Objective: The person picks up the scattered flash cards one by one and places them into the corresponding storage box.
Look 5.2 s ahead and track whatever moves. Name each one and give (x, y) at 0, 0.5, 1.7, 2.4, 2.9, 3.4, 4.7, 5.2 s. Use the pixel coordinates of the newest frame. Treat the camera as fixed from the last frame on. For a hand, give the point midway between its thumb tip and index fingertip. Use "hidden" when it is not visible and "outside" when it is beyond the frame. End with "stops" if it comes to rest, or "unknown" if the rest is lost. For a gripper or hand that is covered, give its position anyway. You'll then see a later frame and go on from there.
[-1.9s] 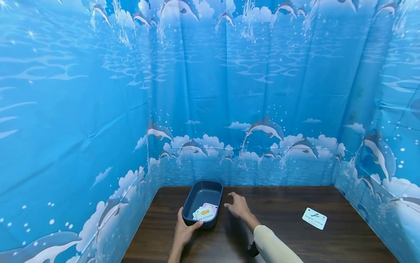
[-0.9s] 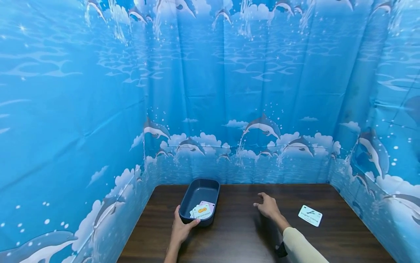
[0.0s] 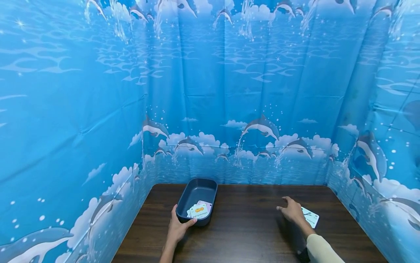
pale green flash card with a dark picture: (308, 217) (308, 217) (308, 217) (306, 216) (306, 216) hidden (292, 211) (283, 206)
right hand: (276, 202) (286, 205) (305, 211) (303, 213) (303, 215) unknown

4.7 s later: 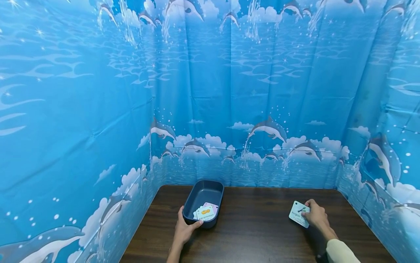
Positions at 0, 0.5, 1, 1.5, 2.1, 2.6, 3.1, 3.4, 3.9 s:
pale green flash card with a dark picture: (300, 214) (291, 209) (281, 206) (270, 203) (258, 200) (248, 199) (241, 202) (238, 202) (229, 202)
right hand: (300, 211) (291, 206) (280, 202) (269, 199) (257, 196) (247, 195) (240, 197) (236, 197) (227, 196)

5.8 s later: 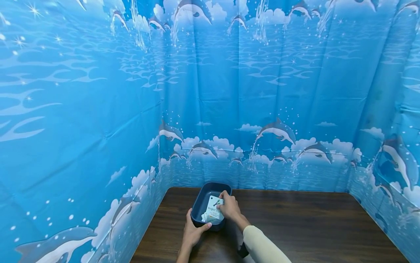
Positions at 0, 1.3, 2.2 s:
pale green flash card with a dark picture: (215, 207) (210, 213) (211, 216)

